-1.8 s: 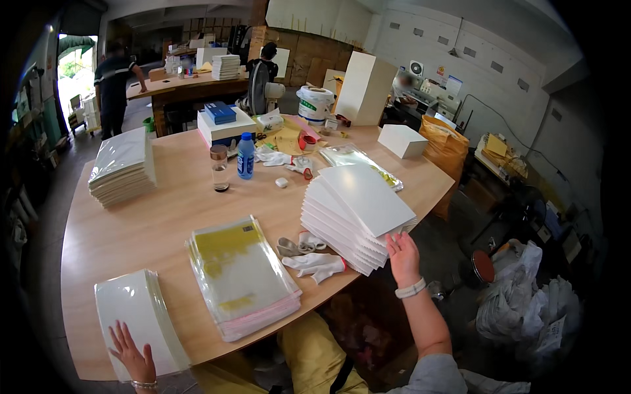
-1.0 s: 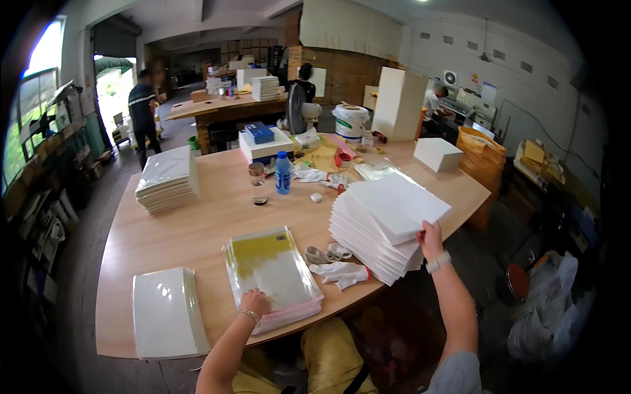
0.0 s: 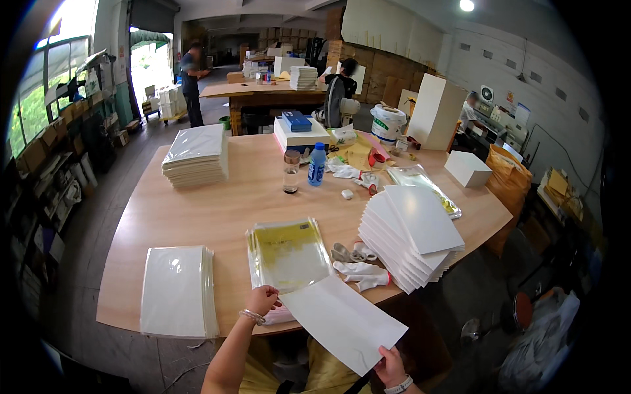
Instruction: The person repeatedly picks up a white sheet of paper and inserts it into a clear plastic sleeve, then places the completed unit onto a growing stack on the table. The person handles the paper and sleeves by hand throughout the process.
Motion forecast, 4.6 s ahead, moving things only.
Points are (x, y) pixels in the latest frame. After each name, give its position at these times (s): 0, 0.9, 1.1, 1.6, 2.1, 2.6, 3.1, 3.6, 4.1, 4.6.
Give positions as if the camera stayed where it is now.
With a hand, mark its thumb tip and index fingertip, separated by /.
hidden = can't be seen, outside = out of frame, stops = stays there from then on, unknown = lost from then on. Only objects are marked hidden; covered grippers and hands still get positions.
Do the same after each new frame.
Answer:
white paper sheet: (343, 322) (329, 323) (318, 330) (338, 342) (338, 341) (336, 340) (330, 334) (303, 289) stops
clear plastic sleeve: (290, 260) (294, 263) (292, 270) (296, 278) (292, 287) (296, 283) (305, 294) (303, 290) (305, 293) (305, 295)
left hand: (277, 294)/(277, 292) (307, 309)/(308, 306) (311, 335)/(314, 332) (272, 318)/(274, 318) (298, 332)/(300, 332) (288, 331)/(294, 329) (324, 338)/(323, 337) (290, 345)/(293, 341) (277, 341)/(288, 340) (291, 348)/(302, 351)
right hand: (381, 347)/(378, 340) (367, 356)/(367, 354) (354, 363)/(352, 360) (384, 368)/(378, 364) (372, 375)/(370, 371) (365, 375)/(363, 373) (358, 370)/(356, 365) (324, 339)/(320, 341) (297, 354)/(301, 351) (304, 355)/(306, 351)

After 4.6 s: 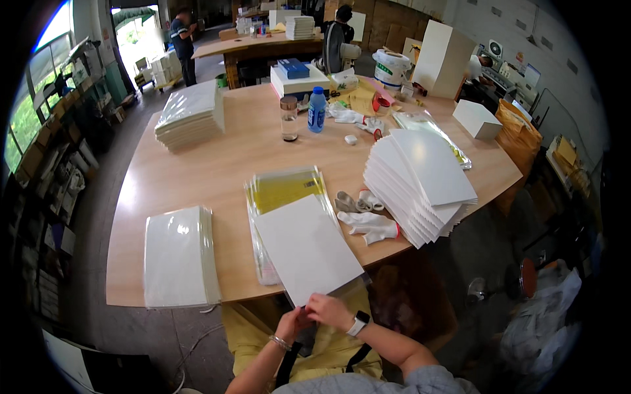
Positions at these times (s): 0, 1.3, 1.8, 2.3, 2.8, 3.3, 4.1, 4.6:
white paper sheet: (309, 248) (302, 249) (300, 249) (171, 255) stops
clear plastic sleeve: (309, 250) (302, 249) (300, 249) (171, 255) stops
white paper sheet: (435, 166) (435, 166) (435, 166) (435, 166) (435, 166) (435, 161) (340, 281) (344, 275)
left hand: (297, 308)/(309, 310) (277, 297)/(273, 300) (280, 294)/(274, 285) (149, 293)/(141, 281) (177, 282)/(166, 266) (279, 258)/(276, 252) (275, 254)/(277, 249) (274, 253)/(276, 247)
right hand: (310, 315)/(312, 311) (350, 275)/(353, 276) (350, 278)/(348, 280) (200, 287)/(208, 290) (404, 232)/(397, 237) (468, 199)/(459, 196) (391, 296)/(382, 290) (384, 304)/(382, 290)

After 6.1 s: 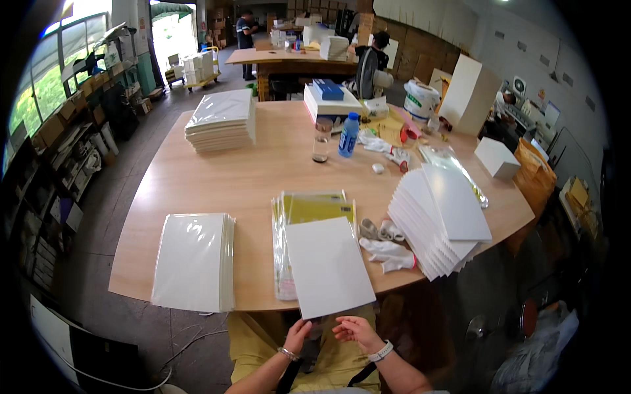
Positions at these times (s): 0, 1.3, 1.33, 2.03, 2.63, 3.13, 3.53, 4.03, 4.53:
white paper sheet: (330, 266) (326, 267) (326, 266) (198, 249) (192, 256) stops
clear plastic sleeve: (330, 268) (327, 267) (327, 266) (198, 249) (192, 256) stops
white paper sheet: (457, 203) (457, 203) (457, 203) (457, 203) (457, 203) (457, 203) (464, 195) (409, 273) (362, 306)
left hand: (310, 323)/(313, 319) (292, 310)/(286, 312) (291, 310)/(285, 312) (160, 286)/(159, 276) (195, 286)/(187, 267) (252, 285)/(251, 267) (306, 274)/(306, 263) (307, 273)/(304, 268) (298, 263)/(292, 253)
right hand: (345, 322)/(338, 323) (364, 297)/(368, 301) (365, 297)/(368, 301) (239, 295)/(241, 298) (312, 289)/(308, 289) (479, 245)/(471, 243) (487, 223)/(481, 222) (454, 300)/(450, 289) (397, 343)/(396, 341)

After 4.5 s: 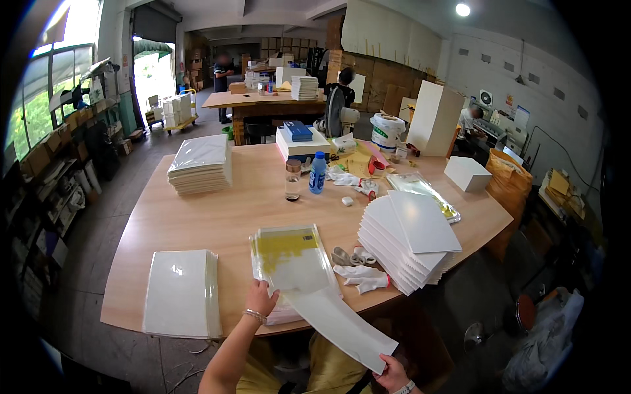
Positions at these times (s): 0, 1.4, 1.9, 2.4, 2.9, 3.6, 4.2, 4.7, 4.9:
white paper sheet: (340, 326) (308, 291) (307, 291) (305, 293) (303, 296) (206, 284) (176, 294) stops
clear plastic sleeve: (294, 268) (307, 291) (307, 292) (306, 293) (304, 295) (206, 284) (176, 294) stops
left hand: (275, 294)/(269, 286) (311, 344)/(312, 340) (282, 344)/(292, 343) (275, 345)/(274, 341) (274, 337)/(268, 340) (167, 327)/(163, 318) (182, 320)/(172, 304) (257, 298)/(255, 280) (287, 269)/(283, 259)
right hand: (381, 356)/(381, 354) (331, 331)/(323, 331) (306, 344)/(309, 343) (360, 336)/(362, 330) (346, 319)/(350, 322) (251, 329)/(251, 333) (260, 329)/(260, 332) (416, 248)/(418, 244) (421, 260)/(423, 258)

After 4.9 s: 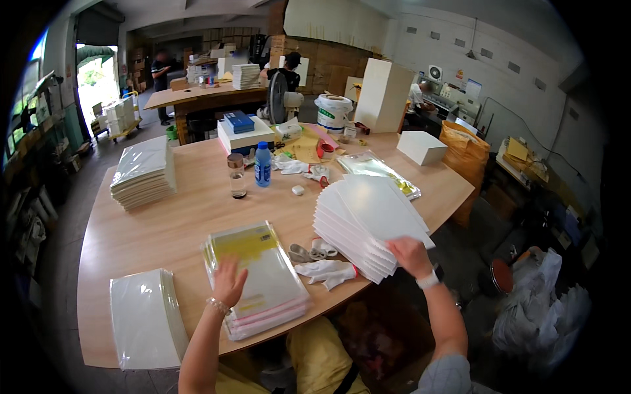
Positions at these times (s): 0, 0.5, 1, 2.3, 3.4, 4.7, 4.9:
white paper sheet: (388, 212) (386, 230) (334, 340) (310, 336) (272, 298) (259, 306) (177, 306)
clear plastic sleeve: (257, 277) (256, 277) (255, 273) (261, 283) (272, 300) (259, 306) (177, 306)
left hand: (247, 277)/(241, 266) (264, 316)/(257, 315) (259, 316)/(259, 315) (299, 335)/(300, 327) (255, 354)/(266, 353) (237, 350)/(230, 344) (150, 358)/(143, 349)
right hand: (390, 248)/(391, 246) (422, 259)/(414, 259) (393, 329)/(384, 321) (360, 360)/(357, 353) (352, 318)/(354, 319) (307, 329)/(306, 332) (231, 343)/(232, 345)

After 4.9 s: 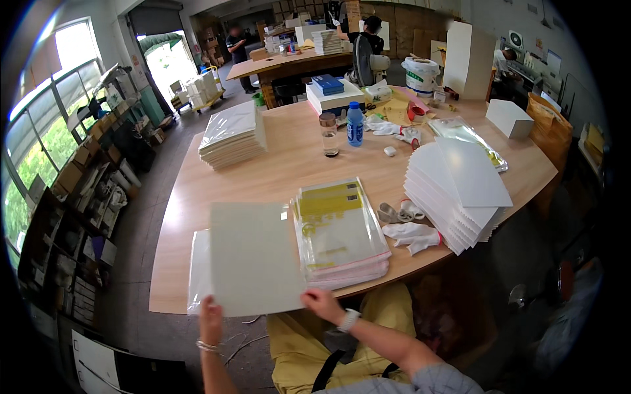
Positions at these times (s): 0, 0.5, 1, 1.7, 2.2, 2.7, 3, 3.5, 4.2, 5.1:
white paper sheet: (256, 259) (223, 269) stops
clear plastic sleeve: (256, 259) (223, 269) stops
white paper sheet: (474, 173) (474, 173) (474, 173) (471, 167) (477, 188) (423, 274) (388, 302) (390, 295) (353, 258) (344, 257)
clear plastic sleeve: (341, 231) (341, 231) (341, 231) (341, 236) (339, 235) (336, 235) (335, 232) (334, 230) (352, 259) (345, 258)
left hand: (218, 308)/(212, 299) (192, 307)/(188, 298) (264, 292)/(264, 283) (329, 270)/(328, 261) (323, 275)/(325, 270) (326, 270)/(325, 268) (325, 267)/(323, 263) (325, 272)/(325, 267) (370, 309)/(371, 304) (326, 312)/(338, 316)
right hand: (303, 299)/(303, 301) (249, 302)/(257, 306) (492, 219)/(487, 223) (503, 191)/(502, 188) (506, 219)/(500, 219) (477, 292)/(474, 280) (438, 318)/(432, 310) (430, 323)/(429, 315) (381, 301)/(376, 297) (414, 291)/(416, 291)

